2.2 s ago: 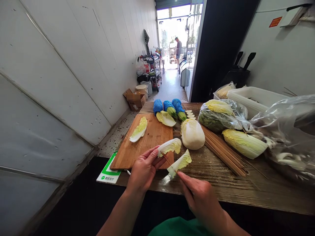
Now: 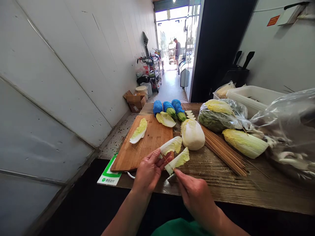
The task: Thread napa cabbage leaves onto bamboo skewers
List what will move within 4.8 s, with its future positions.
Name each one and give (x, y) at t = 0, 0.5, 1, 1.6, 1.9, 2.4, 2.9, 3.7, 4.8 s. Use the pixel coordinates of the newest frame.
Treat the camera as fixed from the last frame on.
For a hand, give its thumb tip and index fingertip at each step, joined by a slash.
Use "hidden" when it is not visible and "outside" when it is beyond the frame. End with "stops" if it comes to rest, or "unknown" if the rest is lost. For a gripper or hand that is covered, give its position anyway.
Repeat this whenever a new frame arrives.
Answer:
bamboo skewer with cabbage leaves: (175, 164) (175, 161) (177, 158) (173, 161) (174, 159) (169, 163) (169, 162) (175, 156) (175, 154)
napa cabbage leaf: (171, 146) (174, 147) (178, 148) (177, 148) (179, 149) (173, 146) (174, 148) (178, 148) (176, 149)
left hand: (160, 151)/(163, 149) (163, 152)/(168, 149) (169, 152)/(174, 149) (168, 148)/(171, 148) (168, 148)/(171, 148) (167, 151)/(168, 148) (168, 151)/(169, 148) (173, 152)/(173, 147) (143, 147)/(139, 138)
right hand: (181, 179)/(173, 170) (180, 178)/(172, 168) (180, 175)/(173, 166) (174, 168)/(171, 174) (174, 165)/(170, 171) (172, 169)/(167, 173) (173, 171)/(168, 177) (173, 164)/(170, 171) (177, 173)/(172, 168)

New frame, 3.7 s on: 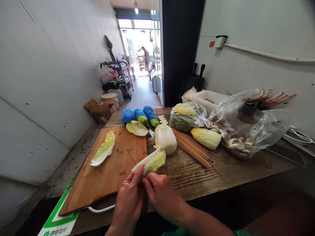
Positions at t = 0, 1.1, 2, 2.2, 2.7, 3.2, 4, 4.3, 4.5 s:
bamboo skewer with cabbage leaves: (148, 170) (147, 169) (149, 190) (148, 189) (149, 186) stops
napa cabbage leaf: (150, 161) (147, 163) (146, 182) (145, 182) (147, 179) stops
napa cabbage leaf: (104, 148) (102, 151) (134, 164) (134, 162) (135, 162) stops
left hand: (144, 168)/(145, 161) (107, 171)/(102, 160) (116, 174)/(118, 169) (118, 174)/(119, 170) (120, 170)/(122, 166) (123, 171)/(125, 166) stops
right hand: (145, 181)/(144, 190) (150, 190)/(145, 186) (158, 212)/(147, 203) (159, 212)/(147, 203) (159, 207)/(150, 199) (160, 207)/(150, 199) (161, 207)/(153, 199) (159, 208)/(153, 200) (159, 206)/(152, 197)

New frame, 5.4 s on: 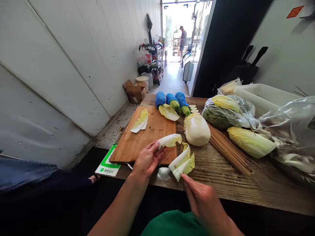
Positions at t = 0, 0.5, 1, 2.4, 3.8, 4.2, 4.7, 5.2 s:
bamboo skewer with cabbage leaves: (181, 165) (180, 163) (185, 152) (189, 160) stops
napa cabbage leaf: (180, 159) (187, 148) hidden hidden hidden hidden hidden hidden
napa cabbage leaf: (170, 140) (173, 136) (179, 138) (186, 145) (193, 147) (190, 144) (191, 145) (194, 145)
left hand: (159, 143)/(159, 141) (161, 143)/(161, 139) (168, 144)/(166, 140) (171, 147)/(172, 143) (179, 151)/(180, 146) (176, 149)/(176, 144) (177, 149)/(177, 144) (180, 150)/(179, 145)
right hand: (187, 185)/(178, 175) (181, 167)/(176, 159) (180, 161)/(172, 159) (184, 171)/(173, 161) (188, 169)/(178, 163) (189, 171)/(177, 161) (190, 174)/(178, 162) (193, 173)/(180, 161)

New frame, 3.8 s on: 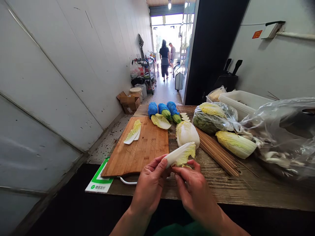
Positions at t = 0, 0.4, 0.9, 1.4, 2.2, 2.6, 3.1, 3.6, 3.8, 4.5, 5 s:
bamboo skewer with cabbage leaves: (177, 168) (179, 168) (179, 168) (178, 168) (182, 169) (180, 169) (180, 169) (181, 170) (181, 171) (171, 172) (167, 167)
napa cabbage leaf: (181, 154) (178, 152) (179, 152) (181, 153) (184, 153) (184, 154) (185, 154) (186, 156) (187, 157) (163, 145) (160, 151)
left hand: (168, 159)/(170, 154) (166, 158)/(166, 153) (166, 157)/(166, 153) (169, 158)/(168, 153) (171, 159)/(170, 154) (171, 159)/(170, 154) (171, 159)/(171, 154) (172, 161)/(173, 156) (174, 163)/(174, 158) (147, 155)/(148, 151) (148, 158)/(149, 154)
right hand: (177, 176)/(167, 171) (178, 178)/(167, 169) (179, 181)/(168, 170) (181, 179)/(169, 169) (184, 181)/(173, 170) (184, 182)/(173, 169) (184, 182)/(173, 171) (184, 179)/(174, 174) (184, 179)/(176, 177) (178, 179)/(174, 189) (170, 180)/(168, 192)

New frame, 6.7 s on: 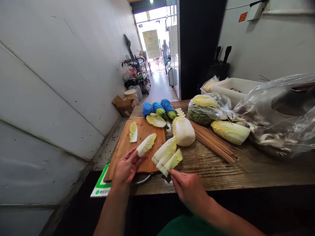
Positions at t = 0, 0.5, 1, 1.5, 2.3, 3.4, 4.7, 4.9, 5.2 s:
bamboo skewer with cabbage leaves: (167, 158) (162, 164) (162, 163) (161, 163) (161, 163) (160, 161) stops
napa cabbage leaf: (167, 157) (162, 163) (161, 163) (161, 162) (161, 162) (160, 161) stops
napa cabbage leaf: (164, 149) (159, 156) (158, 156) (158, 156) (158, 156) (157, 154) stops
right hand: (173, 177)/(167, 174) (170, 182)/(164, 178) (168, 182)/(163, 177) (168, 181)/(162, 177) (168, 181)/(161, 177) (166, 180)/(159, 177) (167, 178)/(160, 175) (167, 178)/(159, 175) (166, 177)/(159, 173)

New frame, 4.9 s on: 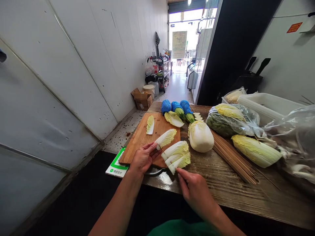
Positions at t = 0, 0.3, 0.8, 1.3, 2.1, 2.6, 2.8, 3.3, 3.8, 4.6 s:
bamboo skewer with cabbage leaves: (176, 157) (176, 156) (174, 155) (170, 167) (182, 155) (184, 156) (185, 156) (185, 156) (185, 155) (173, 156)
napa cabbage leaf: (175, 149) (174, 149) (174, 149) (179, 149) (187, 149) (189, 150) (190, 151) (191, 151) (190, 151) (170, 148)
napa cabbage leaf: (165, 138) (165, 138) (165, 137) (168, 138) (170, 139) (169, 140) (170, 141) (171, 141) (172, 141) (163, 138)
left hand: (157, 144)/(156, 142) (156, 144)/(156, 142) (155, 143)/(156, 141) (158, 142)/(158, 141) (160, 144)/(159, 142) (159, 146)/(159, 144) (160, 146)/(160, 145) (160, 147)/(160, 145) (161, 148)/(161, 146) (154, 143)/(154, 141)
right hand: (181, 175)/(173, 170) (180, 174)/(172, 168) (178, 164)/(175, 161) (164, 151)/(162, 153) (165, 150)/(162, 150) (166, 153)/(162, 152) (166, 153)/(163, 154) (167, 154)/(164, 156) (168, 151)/(166, 155) (177, 174)/(176, 170)

